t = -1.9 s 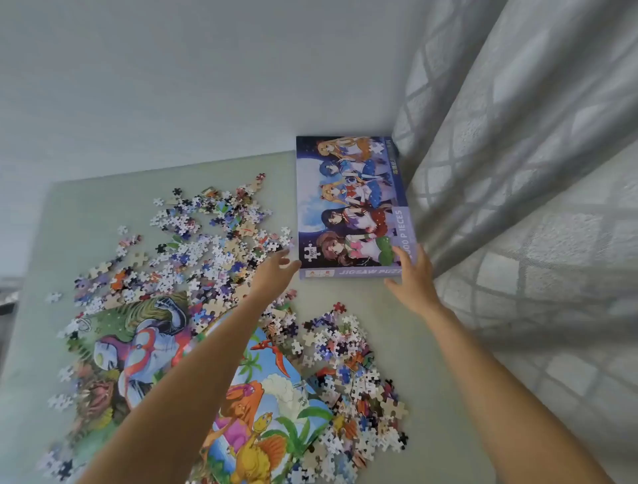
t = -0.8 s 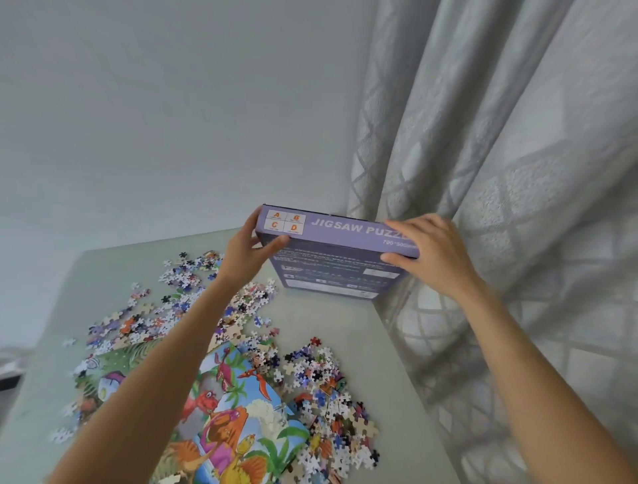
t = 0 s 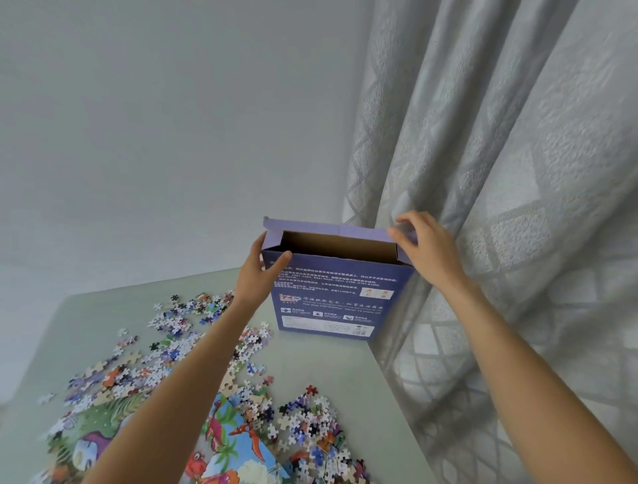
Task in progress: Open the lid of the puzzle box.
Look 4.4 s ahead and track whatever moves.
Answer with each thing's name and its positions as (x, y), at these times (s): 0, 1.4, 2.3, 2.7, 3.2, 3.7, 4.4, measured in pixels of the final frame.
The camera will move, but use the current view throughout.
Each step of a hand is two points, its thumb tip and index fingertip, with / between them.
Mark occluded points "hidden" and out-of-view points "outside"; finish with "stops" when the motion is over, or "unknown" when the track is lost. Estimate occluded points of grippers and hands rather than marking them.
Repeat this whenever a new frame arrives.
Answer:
left hand: (289, 252)/(270, 234) (243, 220)/(246, 209) (328, 256)/(318, 221) (327, 253)/(319, 217) (308, 238)/(309, 221) (302, 239)/(309, 233) (311, 240)/(323, 236)
right hand: (391, 229)/(396, 222) (409, 238)/(426, 214) (389, 240)/(384, 223) (379, 236)/(381, 220) (386, 243)/(387, 226) (396, 253)/(393, 247) (412, 258)/(405, 251)

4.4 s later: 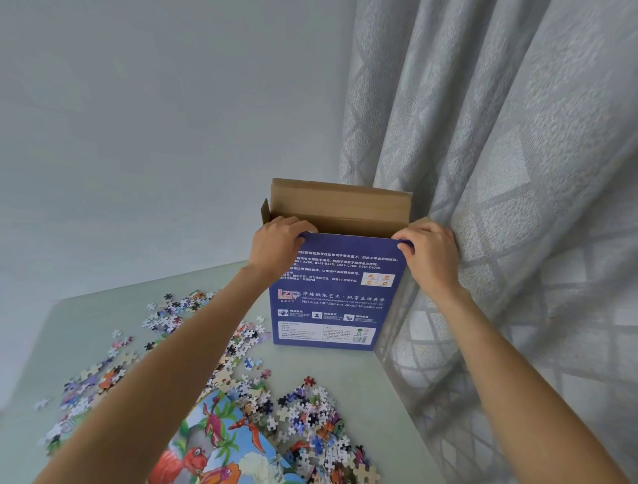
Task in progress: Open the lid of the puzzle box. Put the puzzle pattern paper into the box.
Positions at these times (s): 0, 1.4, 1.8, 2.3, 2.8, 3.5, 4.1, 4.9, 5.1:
dinosaur picture sheet: (224, 449) (224, 449) (224, 449) (224, 449) outside outside (174, 351) (361, 162) (350, 188)
green Ultraman picture sheet: hidden (92, 475) (92, 475) (92, 475) (43, 482) (27, 394) hidden hidden hidden
left hand: (300, 233)/(313, 228) (283, 272)/(286, 268) (180, 465)/(167, 443) outside outside (57, 479)/(49, 465) (148, 343)/(142, 336) (291, 156)/(293, 161) (287, 183)/(287, 186)
right hand: (403, 246)/(396, 240) (351, 283)/(344, 274) (266, 430)/(266, 402) (256, 448)/(255, 420) (199, 413)/(200, 405) (165, 424)/(181, 408) (265, 315)/(273, 321) (420, 155)/(423, 157) (399, 183)/(403, 185)

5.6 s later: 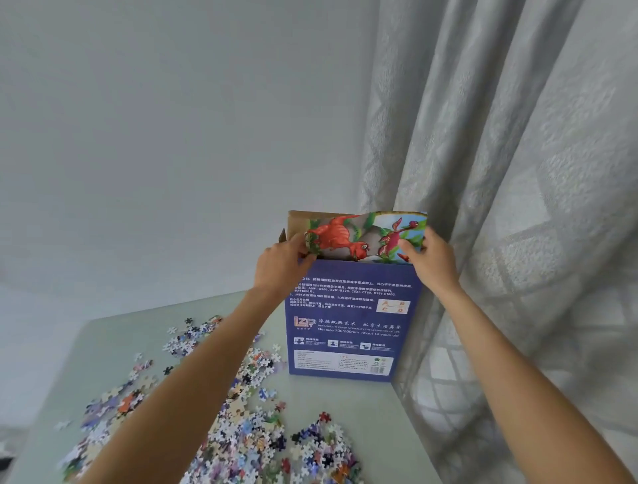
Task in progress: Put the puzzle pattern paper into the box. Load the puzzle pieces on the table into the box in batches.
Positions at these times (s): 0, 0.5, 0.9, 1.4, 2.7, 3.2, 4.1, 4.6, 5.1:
handful of puzzle pieces with orange and blue bits: hidden hidden hidden hidden (299, 463) (263, 466) (284, 439) (343, 231) (363, 244)
handful of mixed puzzle pieces: hidden hidden hidden hidden outside (241, 479) (214, 471) (280, 290) (331, 238)
left hand: (312, 254)/(306, 244) (305, 264)/(306, 249) (311, 260)/(310, 248) (246, 389)/(249, 378) outside/(219, 465) outside/(236, 462) (218, 470)/(224, 447) (281, 294)/(283, 273) (332, 238)/(338, 223)
right hand: (400, 240)/(407, 237) (387, 254)/(387, 244) (369, 261)/(365, 254) (326, 390)/(318, 378) (285, 471)/(307, 422) outside/(262, 446) (273, 459)/(271, 438) (330, 235)/(331, 219) (351, 254)/(347, 237)

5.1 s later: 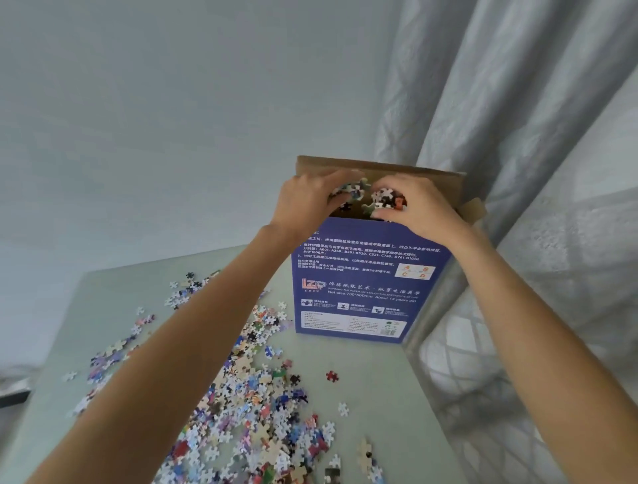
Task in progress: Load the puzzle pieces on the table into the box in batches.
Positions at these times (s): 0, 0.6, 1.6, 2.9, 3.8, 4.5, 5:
handful of beige and white puzzle pieces: hidden hidden (281, 409) (291, 413) (294, 416) (305, 396) (391, 175)
handful of mixed puzzle pieces: hidden hidden hidden (228, 416) (241, 416) (237, 411) (314, 193)
left hand: (350, 193)/(358, 174) (352, 201)/(359, 182) (242, 471)/(208, 429) (263, 441)/(229, 395) (242, 421)/(243, 402) (239, 419)/(239, 409) (318, 198)/(316, 204)
right hand: (372, 212)/(368, 191) (374, 210)/(367, 185) (270, 419)/(286, 370) (284, 420)/(292, 401) (291, 418)/(291, 404) (298, 407)/(293, 389) (381, 182)/(377, 165)

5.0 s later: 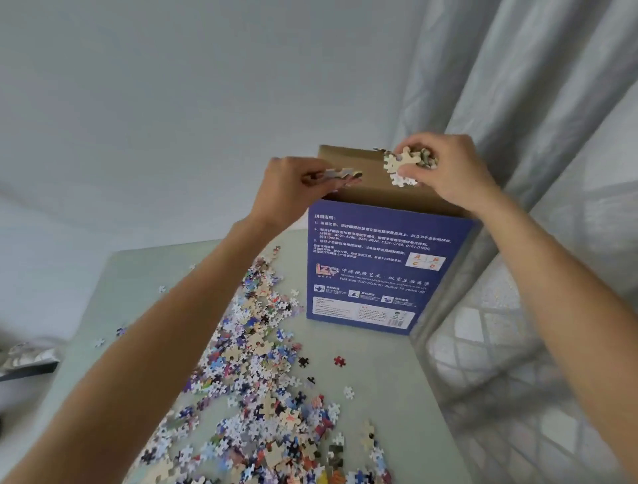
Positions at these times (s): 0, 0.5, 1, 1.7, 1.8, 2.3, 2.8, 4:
handful of beige and white puzzle pieces: (407, 165) (418, 195) hidden hidden hidden hidden hidden hidden
handful of mixed puzzle pieces: (334, 177) (369, 189) hidden hidden hidden hidden hidden hidden
handful of mixed puzzle pieces: hidden hidden hidden (295, 425) (295, 425) (284, 439) (278, 441) (302, 413)
handful of mixed puzzle pieces: hidden hidden hidden (246, 437) (246, 437) (247, 453) (241, 453) (217, 446)
left hand: (338, 182)/(335, 187) (369, 189)/(371, 181) (367, 193)/(370, 192) (261, 438)/(248, 394) (263, 465)/(241, 412) (273, 464)/(262, 424) (279, 462)/(260, 429) (242, 441)/(241, 423)
right hand: (397, 171)/(394, 155) (401, 201)/(395, 197) (403, 184)/(394, 183) (299, 437)/(307, 386) (282, 456)/(298, 399) (275, 464)/(285, 414) (283, 458)/(265, 410) (297, 423)/(298, 398)

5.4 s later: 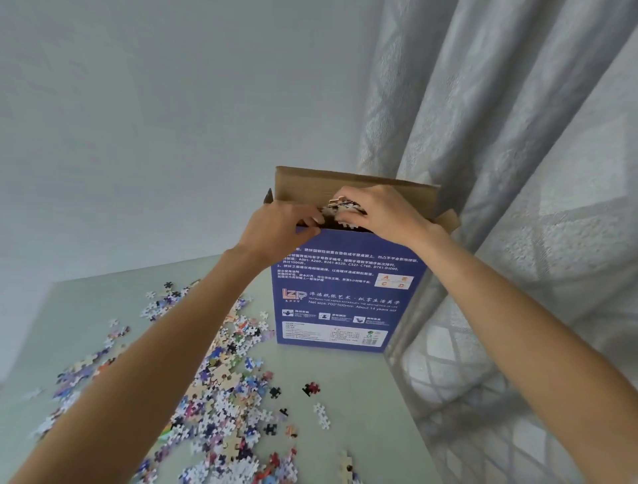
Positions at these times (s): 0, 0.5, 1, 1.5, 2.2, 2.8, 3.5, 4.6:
small handful of puzzle pieces: hidden hidden hidden outside outside outside outside (349, 201)
small handful of beige puzzle pieces: hidden hidden hidden outside outside outside outside (285, 236)
left hand: (316, 227)/(320, 220) (311, 235)/(316, 229) (233, 478)/(228, 438) outside outside outside outside (282, 239)/(283, 221)
right hand: (335, 218)/(335, 203) (347, 215)/(345, 217) (342, 472)/(347, 447) outside/(273, 482) outside outside outside (347, 203)/(340, 185)

